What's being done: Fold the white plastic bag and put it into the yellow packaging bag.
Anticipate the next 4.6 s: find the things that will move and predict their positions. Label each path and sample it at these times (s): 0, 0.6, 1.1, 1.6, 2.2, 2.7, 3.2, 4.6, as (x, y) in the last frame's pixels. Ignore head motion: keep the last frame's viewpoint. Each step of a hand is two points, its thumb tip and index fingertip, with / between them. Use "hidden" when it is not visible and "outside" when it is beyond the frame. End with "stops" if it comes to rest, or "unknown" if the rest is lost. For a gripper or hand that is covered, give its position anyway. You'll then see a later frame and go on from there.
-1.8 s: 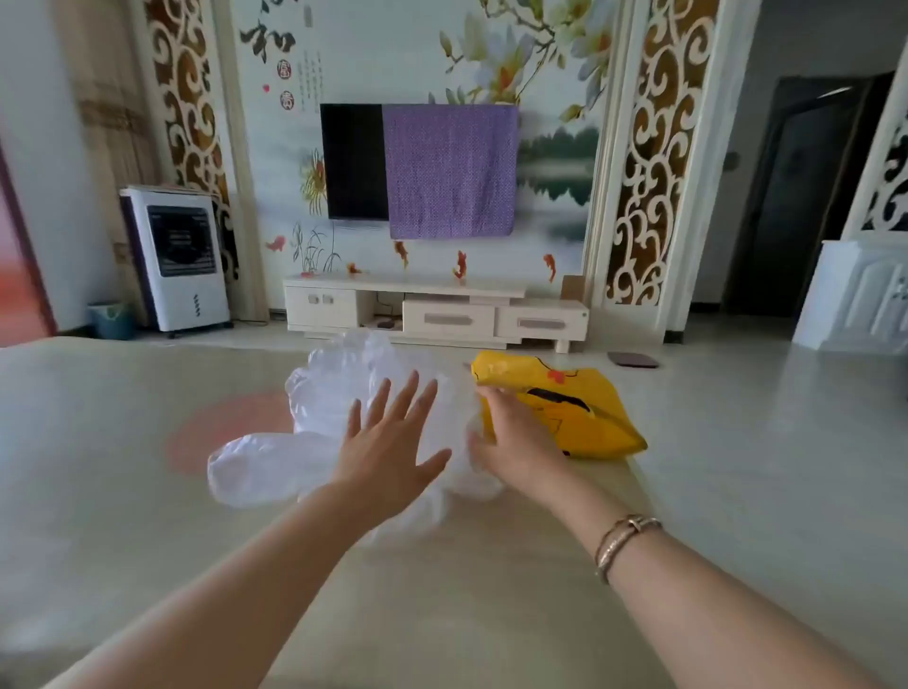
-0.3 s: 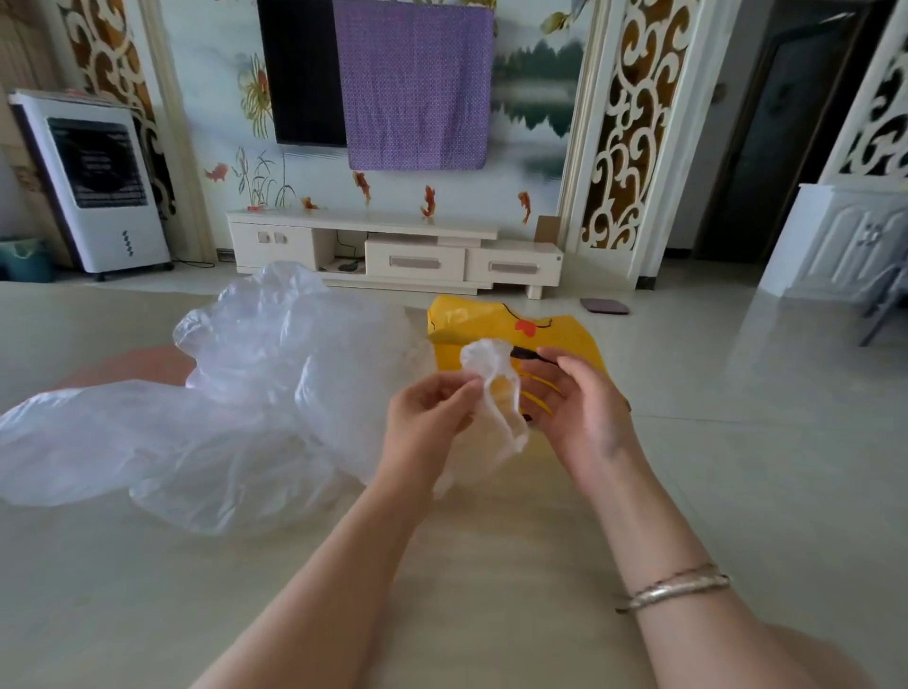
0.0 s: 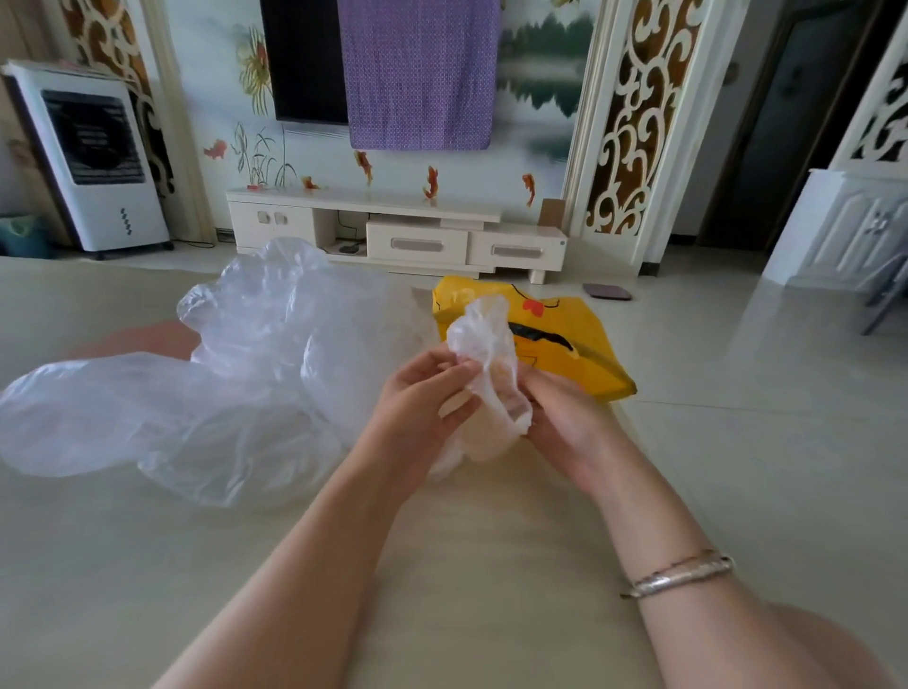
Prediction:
white translucent plastic bag: (487, 381) (521, 382) (499, 421) (482, 382) (505, 431) (519, 442) (487, 451) (493, 432)
left hand: (480, 371)/(480, 366) (477, 377)/(453, 365) (426, 332)/(453, 358) (452, 346)/(448, 355) (448, 388)/(424, 375) (512, 449)/(476, 392) (503, 457)/(474, 391) (437, 405)/(437, 443)
right hand: (484, 364)/(469, 381) (586, 340)/(579, 355) (520, 360)/(509, 370) (523, 378)/(508, 393) (562, 382)/(572, 406) (568, 410)/(571, 378) (506, 431)/(504, 395) (541, 406)/(539, 432)

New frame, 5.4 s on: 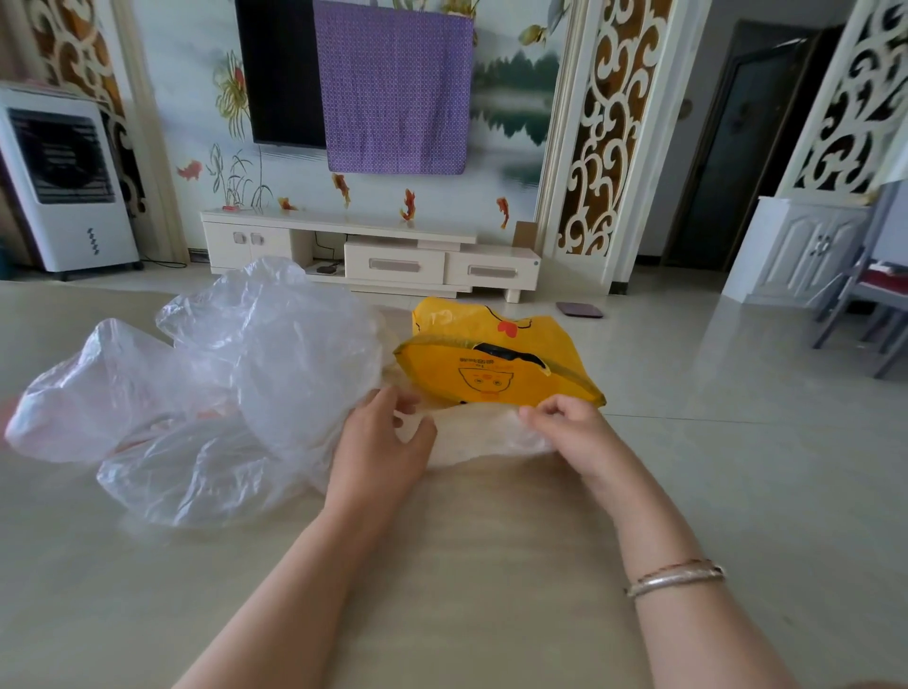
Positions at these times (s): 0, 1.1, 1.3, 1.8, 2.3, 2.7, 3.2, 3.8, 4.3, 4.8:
white translucent plastic bag: (478, 433) (464, 439) (470, 442) (482, 436) (492, 439) (488, 441) (483, 440) (494, 454) (499, 459) (515, 458)
left hand: (426, 413)/(422, 401) (454, 411)/(442, 394) (460, 417)/(449, 401) (471, 462)/(477, 469) (467, 445)/(460, 425) (464, 446)/(455, 421) (498, 444)/(479, 406) (476, 434)/(488, 404) (491, 458)/(493, 417) (493, 442)/(491, 412)
right hand: (516, 409)/(528, 420) (494, 462)/(487, 396) (485, 461)/(484, 443) (487, 465)/(490, 471) (511, 448)/(530, 429) (497, 472)/(481, 441) (498, 455)/(499, 432) (496, 424)/(504, 426) (509, 436)/(492, 425) (502, 446)/(506, 431)

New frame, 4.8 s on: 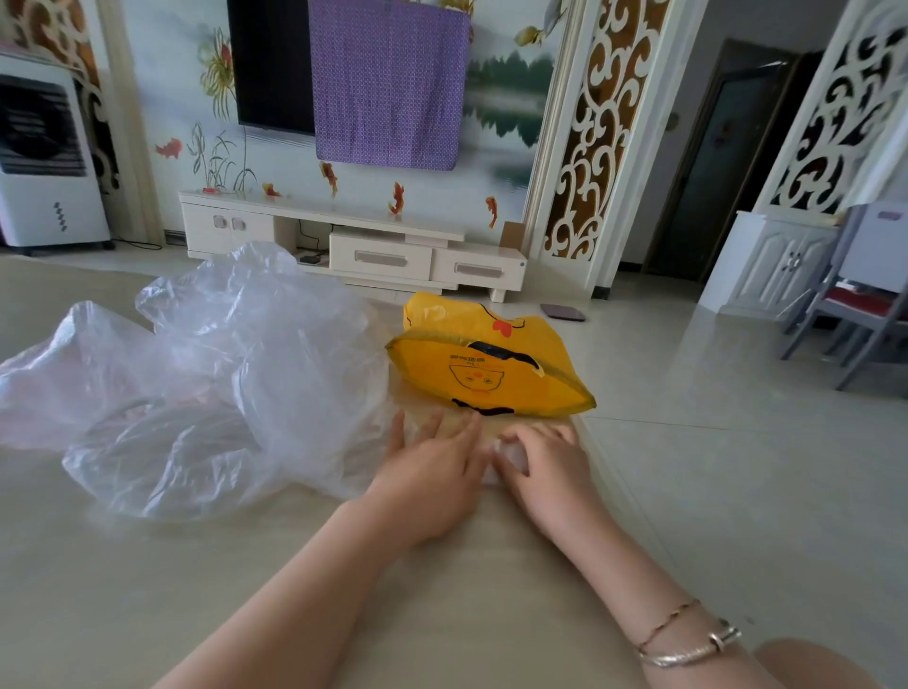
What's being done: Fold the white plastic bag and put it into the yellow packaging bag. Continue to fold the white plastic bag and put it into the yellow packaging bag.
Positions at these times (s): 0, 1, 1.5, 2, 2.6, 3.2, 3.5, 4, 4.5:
white translucent plastic bag: hidden (385, 465) (385, 465) (443, 385) (483, 364) (472, 385) (493, 380) (477, 439) (461, 386)
left hand: (485, 439)/(482, 409) (401, 366)/(412, 364) (355, 408)/(367, 389) (352, 403)/(366, 382) (468, 366)/(490, 372) (444, 377)/(451, 381) (420, 363)/(425, 378) (453, 384)/(457, 399) (395, 361)/(402, 376)
right hand: (493, 444)/(496, 428) (435, 361)/(438, 379) (393, 434)/(409, 432) (486, 379)/(490, 378) (487, 363)/(489, 347) (493, 372)/(493, 381) (545, 352)/(537, 361) (491, 362)/(486, 371) (531, 357)/(524, 381)

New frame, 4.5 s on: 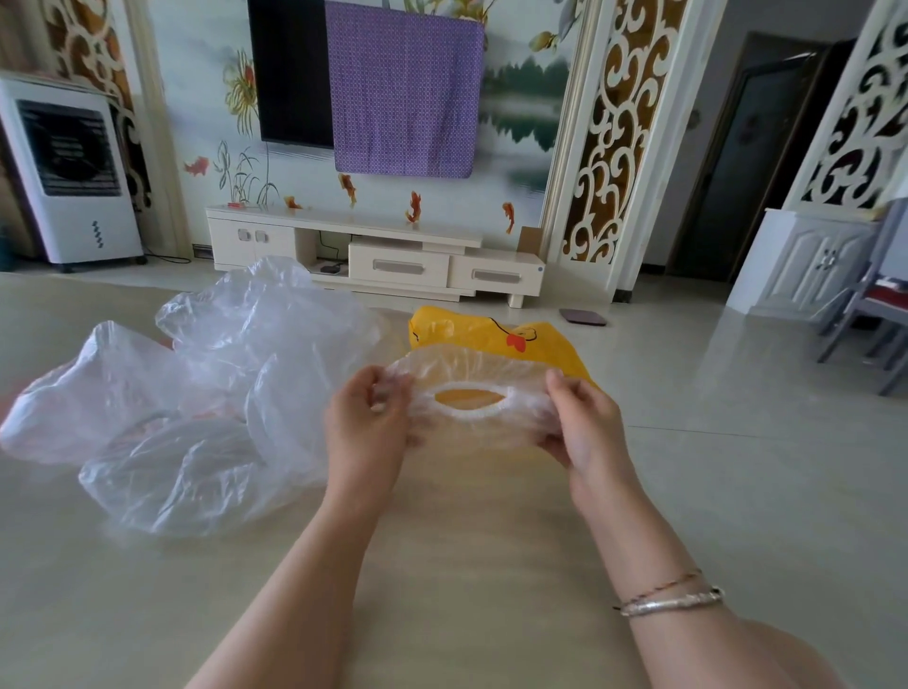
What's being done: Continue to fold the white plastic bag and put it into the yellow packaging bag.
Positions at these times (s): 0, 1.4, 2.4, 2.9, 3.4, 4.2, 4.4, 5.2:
white translucent plastic bag: (472, 402) (485, 469) (489, 459) (482, 460) (473, 463) (480, 464) (448, 461) (442, 476)
left hand: (406, 376)/(413, 391) (489, 480)/(460, 417) (441, 461)/(450, 453) (422, 429)/(419, 445) (393, 441)/(403, 421) (477, 438)/(475, 415) (443, 421)/(439, 393) (435, 447)/(415, 423)
right hand: (546, 370)/(538, 395) (499, 476)/(504, 424) (532, 461)/(527, 461) (529, 435)/(536, 458) (520, 442)/(537, 445) (553, 398)/(550, 406) (529, 439)/(541, 392) (459, 511)/(448, 469)

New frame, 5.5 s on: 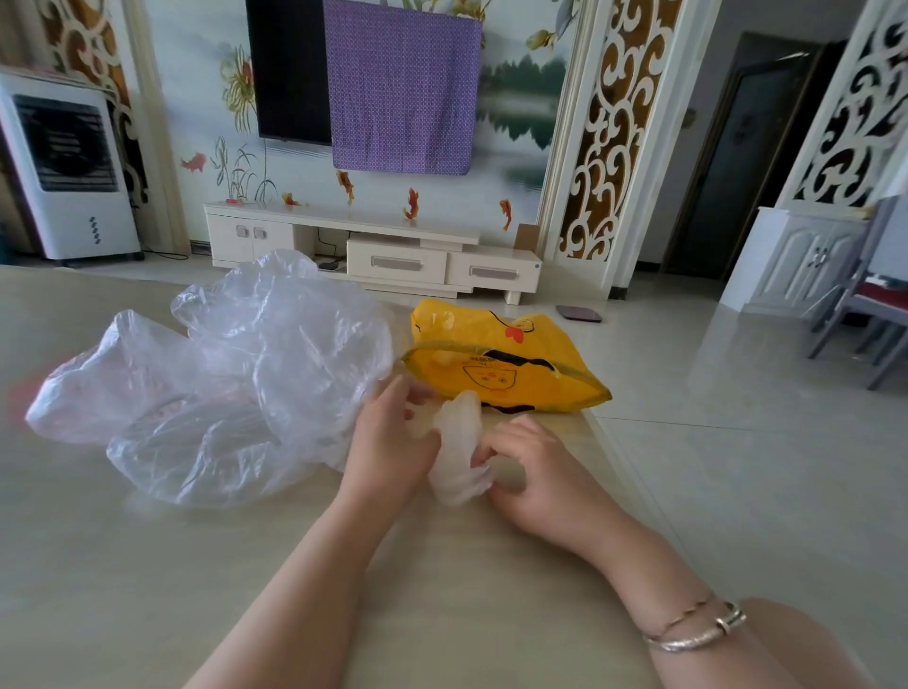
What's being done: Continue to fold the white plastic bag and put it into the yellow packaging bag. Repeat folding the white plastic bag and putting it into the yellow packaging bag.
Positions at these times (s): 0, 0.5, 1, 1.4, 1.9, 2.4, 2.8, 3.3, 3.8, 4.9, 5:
white translucent plastic bag: (460, 450) (468, 440) (464, 439) (456, 430) (469, 436) (457, 453) (465, 448) (474, 429) (467, 365) hidden hidden
left hand: (434, 433)/(440, 399) (453, 397)/(436, 448) (445, 442)/(443, 430) (446, 432)/(440, 417) (465, 453)/(458, 434) (436, 426)/(425, 420) (440, 397)/(419, 400) (453, 399)/(448, 398) (432, 379)/(428, 371) (373, 397)/(369, 377) (369, 396)/(357, 367)
right hand: (483, 476)/(472, 470) (472, 429)/(492, 451) (467, 458)/(449, 437) (470, 463)/(453, 445) (473, 444)/(479, 426) (468, 432)/(478, 425) (474, 430)/(482, 428) (493, 428)/(491, 428) (466, 363)/(469, 358) (459, 431)/(447, 424) (466, 422)/(451, 416)

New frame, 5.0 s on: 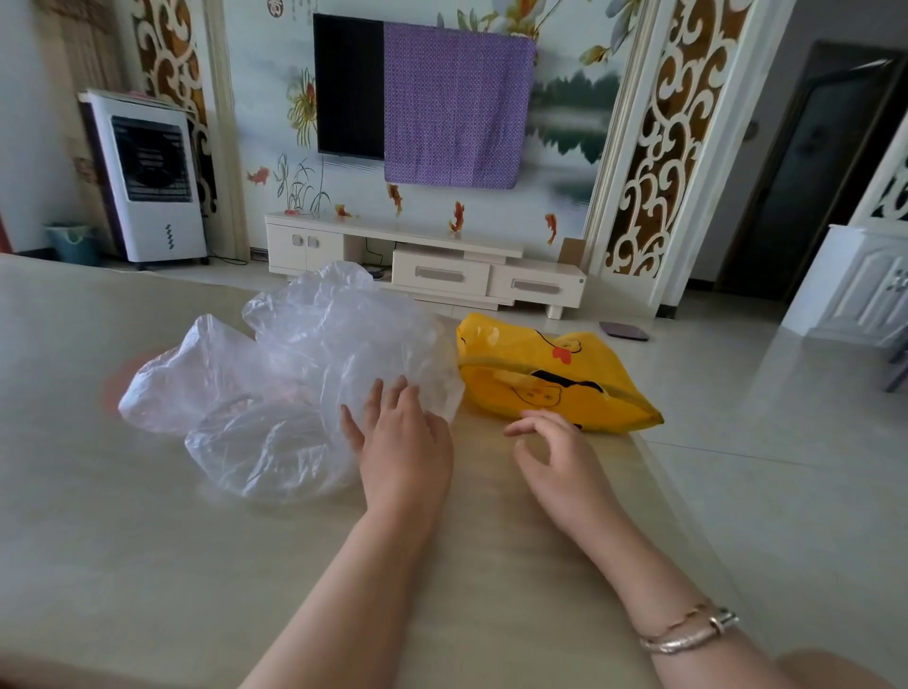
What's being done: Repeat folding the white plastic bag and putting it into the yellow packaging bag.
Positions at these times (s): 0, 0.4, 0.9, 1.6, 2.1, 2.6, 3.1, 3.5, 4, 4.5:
white translucent plastic bag: (402, 386) (508, 406) (498, 443) (525, 491) (509, 447) (512, 456) (514, 456) (507, 464) (508, 451) (528, 452)
left hand: (421, 406)/(410, 378) (482, 401)/(489, 378) (484, 422)/(485, 409) (495, 374)/(511, 422) (461, 394)/(447, 414) (477, 419)/(445, 388) (499, 437)/(497, 400) (468, 418)/(487, 394) (525, 458)/(498, 432) (484, 424)/(463, 449)
right hand: (514, 439)/(499, 432) (529, 421)/(535, 383) (510, 426)/(496, 435) (552, 408)/(533, 422) (562, 425)/(553, 433) (571, 420)/(573, 417) (510, 461)/(522, 418) (497, 482)/(521, 415) (543, 450)/(540, 455) (570, 432)/(564, 448)

